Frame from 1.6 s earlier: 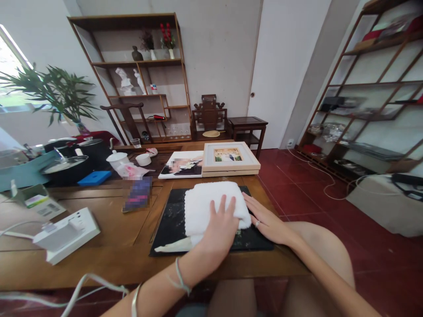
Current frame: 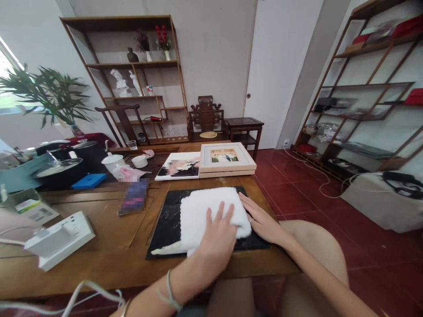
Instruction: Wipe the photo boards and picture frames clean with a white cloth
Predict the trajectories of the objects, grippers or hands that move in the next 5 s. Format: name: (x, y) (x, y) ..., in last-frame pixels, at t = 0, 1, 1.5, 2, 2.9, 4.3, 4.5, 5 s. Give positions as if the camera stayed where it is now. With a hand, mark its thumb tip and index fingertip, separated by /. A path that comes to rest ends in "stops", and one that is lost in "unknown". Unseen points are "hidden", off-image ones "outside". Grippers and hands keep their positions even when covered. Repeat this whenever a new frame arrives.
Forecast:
folded white cloth: (213, 217) (200, 196) (209, 192) (173, 213) (162, 212) (171, 236) (177, 240) (163, 198)
left hand: (233, 232)/(235, 229) (222, 204)/(222, 204) (229, 202)/(228, 203) (185, 230)/(189, 235) (175, 228)/(177, 233) (187, 259)/(192, 265) (193, 263)/(199, 266) (183, 207)/(181, 211)
right hand: (241, 214)/(232, 197) (237, 222)/(230, 202) (237, 227)/(230, 205) (238, 214)/(230, 206) (237, 221)/(230, 207) (235, 225)/(229, 204) stops

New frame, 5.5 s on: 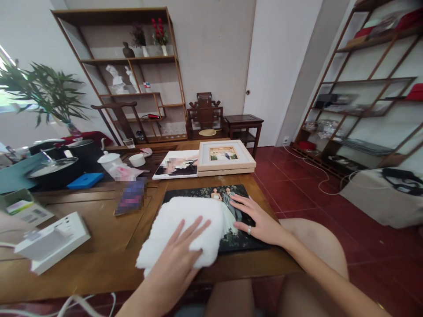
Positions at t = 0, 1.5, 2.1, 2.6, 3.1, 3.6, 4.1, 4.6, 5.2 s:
folded white cloth: (183, 232) (172, 200) (192, 223) (200, 215) (171, 216) (173, 235) (164, 204) (183, 250) (163, 216)
left hand: (195, 258)/(201, 265) (189, 212)/(193, 211) (212, 241)/(218, 237) (219, 236)/(221, 234) (187, 231)/(193, 231) (193, 257)/(197, 258) (183, 213)/(187, 213) (203, 272)/(207, 274) (182, 225)/(188, 224)

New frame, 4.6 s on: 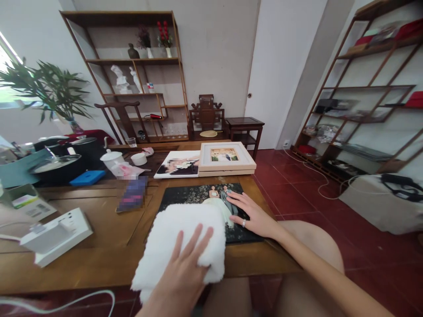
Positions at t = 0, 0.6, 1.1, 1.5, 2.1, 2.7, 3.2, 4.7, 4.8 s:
folded white cloth: (183, 247) (164, 213) (171, 214) (180, 197) (198, 193) (196, 234) (174, 192) (190, 210) (191, 224)
left hand: (203, 269)/(206, 271) (183, 223)/(189, 222) (194, 226)/(197, 224) (201, 209)/(202, 207) (218, 206)/(219, 203) (213, 260)/(222, 256) (192, 201)/(193, 201) (209, 227)/(214, 222) (211, 242)/(217, 237)

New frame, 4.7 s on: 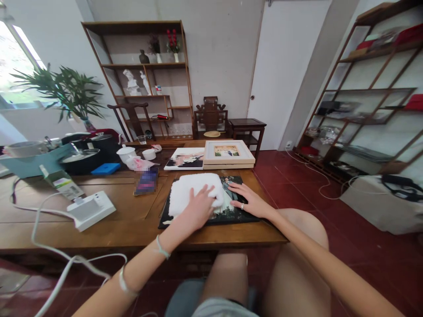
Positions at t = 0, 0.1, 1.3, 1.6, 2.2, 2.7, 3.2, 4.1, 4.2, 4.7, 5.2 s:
folded white cloth: (196, 194) (197, 204) (203, 202) (203, 181) (210, 202) (221, 203) (199, 190) (182, 178) (174, 180) (187, 197) (178, 191)
left hand: (212, 207)/(216, 204) (214, 218)/(218, 216) (219, 214)/(224, 209) (219, 191)/(221, 188) (225, 216)/(229, 212) (243, 216)/(245, 209) (218, 199)/(221, 197) (199, 183)/(197, 186) (190, 186)/(188, 190) (201, 213)/(204, 213) (190, 202)/(194, 203)
right hand: (230, 204)/(226, 189) (231, 204)/(226, 189) (231, 203)/(226, 189) (231, 203)/(226, 189) (236, 193)/(229, 182) (242, 188)/(234, 178) (233, 198)/(228, 186) (231, 206)/(226, 190) (230, 205)/(226, 189) stops

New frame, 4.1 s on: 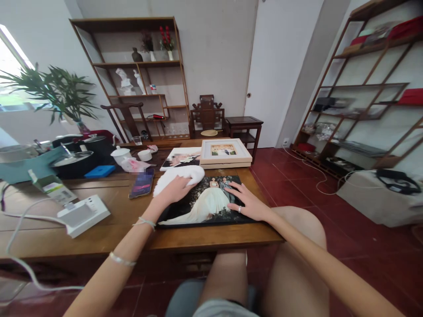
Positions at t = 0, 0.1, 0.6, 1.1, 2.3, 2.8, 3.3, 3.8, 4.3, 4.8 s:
folded white cloth: (178, 180) (170, 182) (184, 199) (174, 192) (194, 213) (194, 179) (202, 212) (179, 183) (172, 211) (175, 188)
left hand: (196, 184)/(193, 187) (187, 188)/(184, 192) (197, 214)/(201, 215) (186, 204)/(191, 204) (201, 235)/(208, 239) (209, 187)/(213, 186) (218, 227)/(223, 227) (190, 194)/(193, 196) (183, 227)/(188, 231) (185, 197)/(192, 197)
right hand: (228, 207)/(224, 190) (228, 205)/(224, 189) (228, 202)/(224, 189) stops

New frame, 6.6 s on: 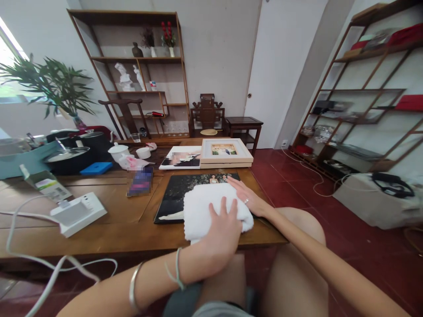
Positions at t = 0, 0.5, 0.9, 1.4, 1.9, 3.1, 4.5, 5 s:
folded white cloth: (216, 210) (204, 179) (208, 176) (173, 181) (170, 217) (184, 197) (192, 183) (202, 188)
left hand: (235, 231)/(239, 223) (226, 183)/(222, 186) (229, 179)/(220, 185) (190, 186)/(190, 189) (188, 230)/(194, 232) (199, 211)/(201, 213) (212, 192)/(212, 193) (222, 197)/(218, 196)
right hand: (236, 192)/(227, 180) (230, 197)/(224, 186) stops

